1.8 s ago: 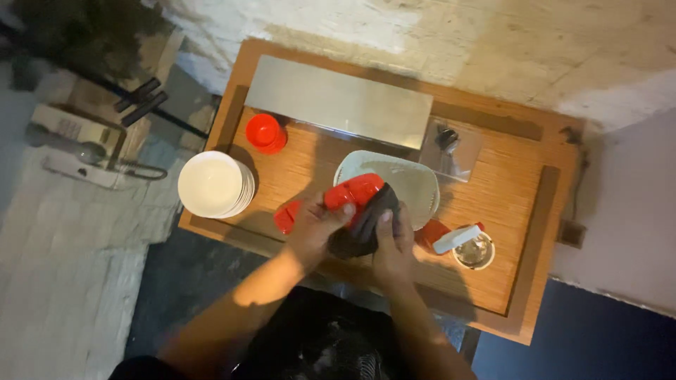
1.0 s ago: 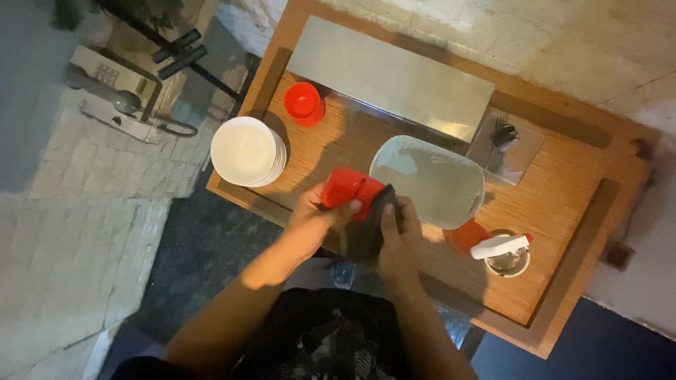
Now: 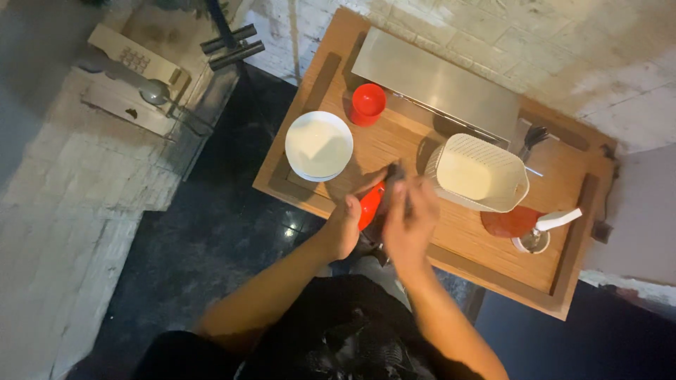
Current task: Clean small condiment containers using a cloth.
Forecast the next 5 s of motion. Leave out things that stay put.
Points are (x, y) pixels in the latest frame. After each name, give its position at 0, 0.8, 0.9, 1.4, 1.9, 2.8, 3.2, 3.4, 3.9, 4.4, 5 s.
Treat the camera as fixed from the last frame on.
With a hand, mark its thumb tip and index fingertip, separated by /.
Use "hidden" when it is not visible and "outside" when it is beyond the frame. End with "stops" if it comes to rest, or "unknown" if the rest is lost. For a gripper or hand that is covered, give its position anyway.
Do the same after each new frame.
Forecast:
red divided condiment dish: (370, 206) (331, 204) (332, 196) (375, 223) (388, 216) (404, 208) (386, 216) (380, 211) (342, 205) (362, 179) (362, 175)
dark cleaning cloth: (387, 201) (340, 217) (360, 210) (366, 254) (416, 244) (439, 219) (415, 233) (415, 214) (363, 228) (374, 198) (359, 204)
left hand: (350, 200)/(383, 182) (298, 181)/(351, 168) (295, 179)/(341, 163) (337, 200)/(369, 206) (365, 197)/(398, 189) (379, 193)/(412, 181) (354, 206)/(387, 183) (355, 202)/(378, 182) (315, 190)/(345, 175) (336, 167)/(368, 157) (333, 164)/(364, 155)
right hand: (396, 190)/(399, 171) (338, 222)/(342, 233) (374, 189)/(376, 194) (370, 242)/(380, 228) (453, 224)/(462, 221) (441, 236)/(435, 195) (427, 251)/(403, 228) (419, 225)/(403, 191) (368, 242)/(353, 208) (392, 211)/(375, 175) (365, 226)/(351, 184)

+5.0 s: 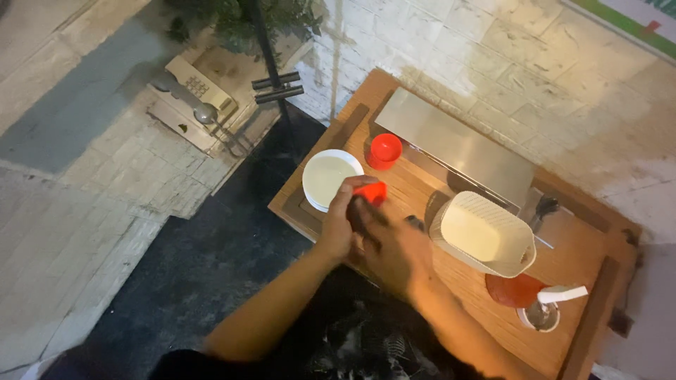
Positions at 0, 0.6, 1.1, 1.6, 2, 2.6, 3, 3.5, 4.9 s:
red divided condiment dish: (368, 197) (364, 198) (359, 197) (302, 207) (268, 219) (315, 246) (374, 284) (407, 273) (390, 212)
dark cleaning cloth: (360, 217) (369, 229) (368, 223) (272, 250) (201, 285) (285, 247) (423, 266) (465, 283) (436, 255)
left hand: (345, 183)/(372, 182) (348, 187)/(367, 184) (349, 188)/(363, 178) (267, 208)/(283, 197) (220, 226)/(246, 211) (284, 236)/(306, 229) (365, 252)/(386, 259) (421, 248)/(424, 249) (402, 221)/(396, 192)
right hand: (362, 239)/(357, 199) (364, 237)/(363, 203) (370, 227)/(356, 193) (315, 254)/(287, 235) (278, 268)/(246, 246) (329, 284)/(303, 261) (418, 301)/(407, 271) (435, 315)/(428, 292) (389, 266)/(394, 243)

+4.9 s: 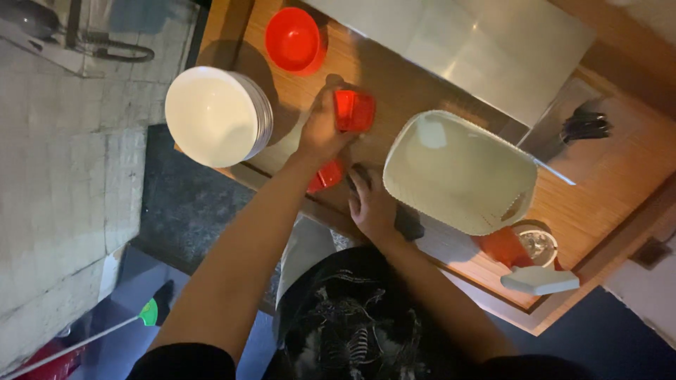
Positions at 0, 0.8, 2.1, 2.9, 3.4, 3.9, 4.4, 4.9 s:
red divided condiment dish: (354, 111) (374, 80) stops
dark cleaning cloth: (389, 208) (428, 190) stops
left hand: (361, 131)/(344, 87) (324, 202)/(308, 148) (359, 157)/(333, 126) (351, 173)/(333, 134) (351, 174)/(333, 135) (350, 171)/(331, 139) (351, 181)/(333, 136) (352, 178)/(332, 136)
right hand: (351, 196)/(353, 166) (345, 200)/(348, 173) (386, 156)/(389, 129) (367, 176)/(376, 149) (371, 176)/(379, 145) (371, 180)/(378, 150) (376, 175)/(384, 142) (374, 179)/(384, 149)

